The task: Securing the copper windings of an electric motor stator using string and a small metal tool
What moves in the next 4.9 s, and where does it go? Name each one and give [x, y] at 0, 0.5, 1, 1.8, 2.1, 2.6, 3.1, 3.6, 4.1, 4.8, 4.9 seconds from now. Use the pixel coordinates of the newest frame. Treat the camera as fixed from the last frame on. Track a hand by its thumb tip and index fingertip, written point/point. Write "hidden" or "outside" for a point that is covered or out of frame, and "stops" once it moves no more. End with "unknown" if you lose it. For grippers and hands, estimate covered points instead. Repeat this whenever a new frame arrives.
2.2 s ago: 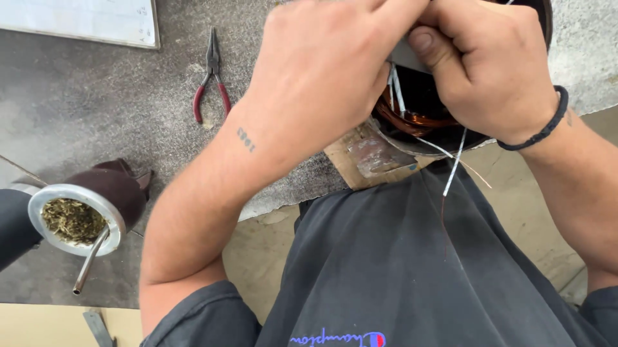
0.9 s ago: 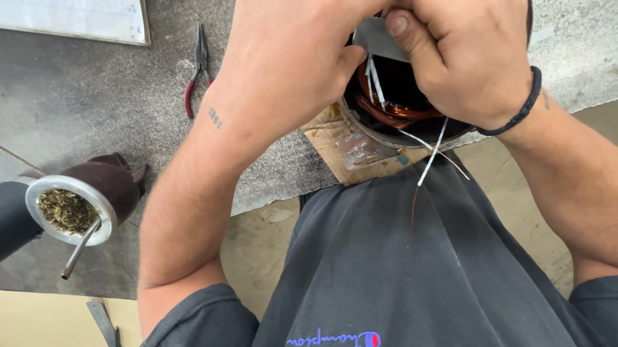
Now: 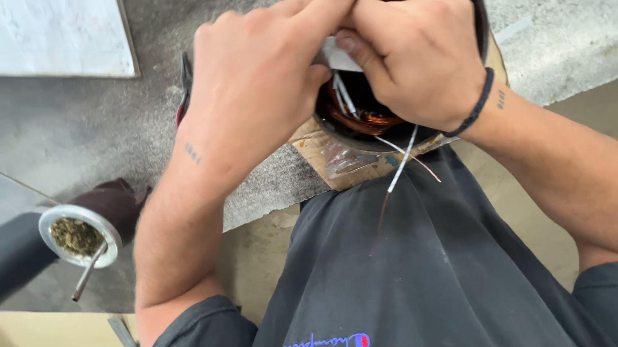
flat metal scraper blade: [338, 55] [562, 77] [612, 52] [539, 65] [518, 63] [520, 54] [522, 47] [524, 49] [540, 143] [411, 206] [413, 225]
long copper lead wire with white sleeve: [394, 183] [394, 183] [394, 183] [394, 183] [394, 183] [394, 183] [394, 183] [394, 183] [378, 192] [405, 176] [408, 176]
short copper lead wire with white sleeve: [408, 155] [408, 155] [408, 155] [408, 155] [408, 155] [355, 140] [339, 131] [356, 143] stops
left hand: [308, 68]/[324, 27] [335, 50]/[337, 44] [335, 63]/[335, 71] [291, 229]/[277, 221] [431, 187]/[403, 172] [352, 134]/[349, 135] [326, 126]/[332, 123] [285, 165]/[298, 171] [373, 254]/[360, 236] [411, 233]/[404, 251] [409, 231]/[402, 250]
right hand: [340, 30]/[351, 29] outside/[540, 45] outside [534, 71]/[540, 49] [522, 68]/[527, 49] [526, 57]/[533, 39] [526, 53]/[537, 34] [521, 53]/[535, 34] [529, 150]/[521, 153] [424, 202]/[413, 194] [428, 224]/[418, 217]

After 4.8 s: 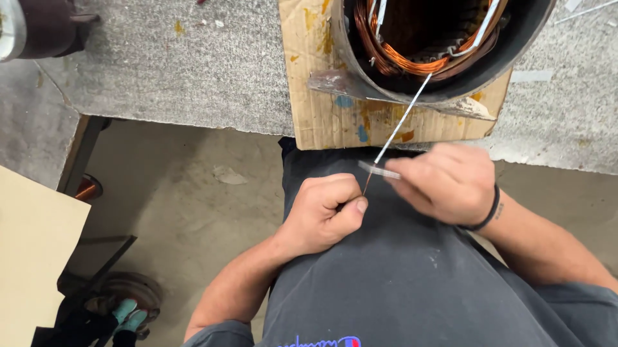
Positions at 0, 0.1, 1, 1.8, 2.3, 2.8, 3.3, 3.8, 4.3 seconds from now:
flat metal scraper blade: [380, 172] [373, 192] [368, 187] [374, 168] [468, 176] [432, 174] [436, 180] [383, 177] [372, 181]
long copper lead wire with white sleeve: [384, 149] [387, 151] [385, 146] [378, 141] [359, 130] [362, 127] [382, 144] [393, 135] [399, 142]
left hand: [365, 199]/[349, 215] [364, 197]/[347, 214] [363, 197]/[344, 213] [360, 200]/[345, 216] [315, 171]/[325, 195] [341, 173]/[340, 179] [370, 186]/[382, 182] [365, 176]/[368, 171] [356, 177]/[359, 183]
right hand: [394, 173]/[389, 161] [387, 196]/[381, 186] [386, 196]/[385, 182] [400, 179]/[397, 163] [464, 173]/[460, 167] [432, 178]/[428, 168] [438, 187]/[431, 167] [412, 198]/[397, 176] [392, 207]/[382, 185]

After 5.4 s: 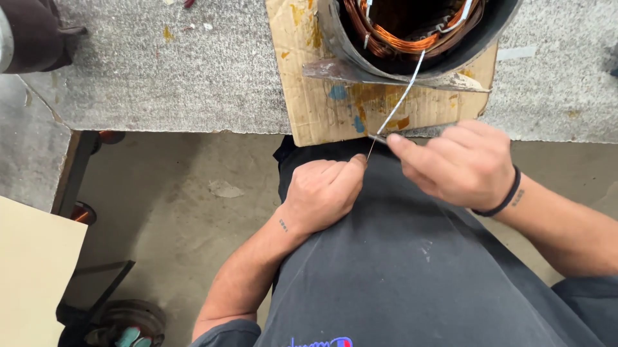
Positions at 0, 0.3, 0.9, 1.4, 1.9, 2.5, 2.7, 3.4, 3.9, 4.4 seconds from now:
flat metal scraper blade: [380, 139] [367, 155] [371, 141] [367, 165] [377, 188] [375, 154] [368, 157] [360, 162] [374, 146] [373, 148]
long copper lead wire with white sleeve: [388, 120] [390, 125] [386, 123] [382, 131] [366, 135] [385, 127] [388, 129] [391, 129] [383, 136] [382, 123]
left hand: [357, 164]/[360, 163] [356, 171]/[350, 183] [358, 170]/[361, 165] [361, 182]/[362, 183] [350, 186]/[356, 186] [352, 170]/[363, 167] [353, 172]/[365, 171] [359, 176]/[373, 174] [354, 181]/[362, 189] [364, 167]/[359, 196]
right hand: [403, 165]/[391, 139] [393, 169]/[379, 161] [398, 165]/[383, 142] [398, 188]/[381, 170] [400, 191]/[389, 184] [390, 165]/[378, 144] [388, 167]/[376, 150] [381, 167]/[362, 149] [396, 151]/[372, 128] [397, 156]/[369, 132]

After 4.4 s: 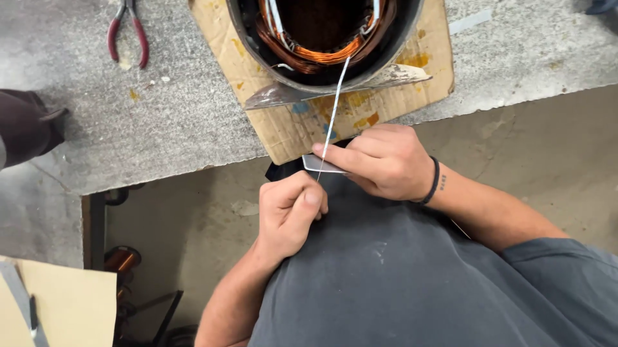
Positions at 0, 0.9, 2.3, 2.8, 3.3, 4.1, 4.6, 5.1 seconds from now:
flat metal scraper blade: [323, 165] [308, 174] [306, 172] [320, 164] [329, 156] [315, 173] [310, 175] [310, 159]
left hand: [319, 184]/[325, 211] [319, 180]/[314, 219] [314, 181]/[310, 219] [312, 186]/[300, 218] [311, 173]/[302, 209] [309, 181]/[304, 207] [315, 188]/[308, 201] [323, 188]/[313, 204]
right hand: [347, 168]/[318, 150] [327, 168]/[303, 160] [322, 170]/[299, 158] [327, 168]/[309, 147] [346, 162]/[338, 150] [339, 177]/[324, 170] [338, 185]/[323, 170] [331, 165]/[322, 153]

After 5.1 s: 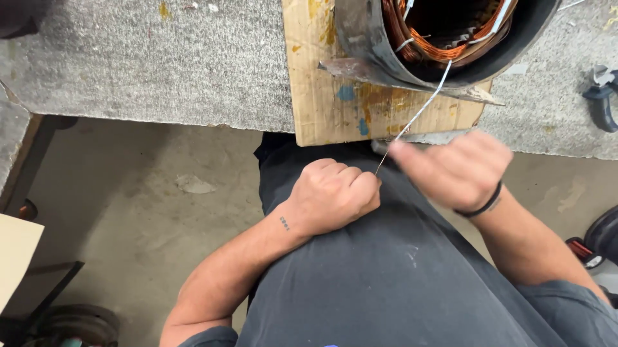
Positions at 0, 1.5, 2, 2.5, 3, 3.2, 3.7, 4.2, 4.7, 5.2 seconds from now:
flat metal scraper blade: [382, 147] [418, 168] [403, 168] [382, 158] [387, 149] [387, 150] [388, 157] [365, 172] [367, 173] [368, 160]
long copper lead wire with white sleeve: [409, 125] [394, 122] [392, 134] [400, 129] [401, 129] [401, 129] [395, 133] [385, 133] stops
left hand: [376, 181]/[355, 194] [292, 116]/[338, 156] [371, 167]/[368, 182] [359, 160]/[340, 180] [367, 160]/[340, 183] [368, 162]/[340, 184] [362, 169]/[341, 183] [356, 171]/[343, 188] [353, 177]/[337, 191] [356, 176]/[340, 195]
right hand: [409, 160]/[396, 145] [426, 176]/[433, 168] [410, 177]/[415, 163] [397, 167]/[397, 171] [408, 155]/[405, 159] [406, 151]/[404, 159] [400, 163]/[404, 166] [382, 174]/[383, 176] [386, 172]/[386, 178] [401, 158]/[388, 168]

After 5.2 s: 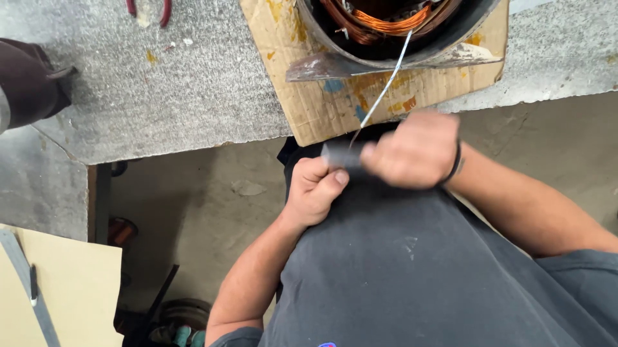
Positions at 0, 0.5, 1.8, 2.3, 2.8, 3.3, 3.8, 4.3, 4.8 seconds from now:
flat metal scraper blade: [344, 156] [459, 110] [374, 181] [387, 120] [365, 144] [369, 151] [427, 146] [371, 137] [370, 137]
long copper lead wire with white sleeve: [370, 115] [356, 111] [367, 128] [368, 114] [371, 119] [372, 122] [379, 118] [378, 112] [379, 113]
left hand: [347, 170]/[336, 190] [275, 141]/[301, 170] [360, 185]/[367, 181] [346, 166]/[350, 159] [345, 162]/[353, 160] [349, 166]/[354, 165] [338, 162]/[348, 191] [336, 152]/[318, 179] [342, 156]/[319, 181]
right hand: [376, 147]/[367, 160] [434, 126]/[424, 134] [386, 178]/[384, 170] [402, 127]/[381, 116] [374, 133]/[374, 152] [374, 141]/[381, 160] [434, 147]/[433, 134] [384, 147]/[381, 130] [388, 166]/[380, 136]

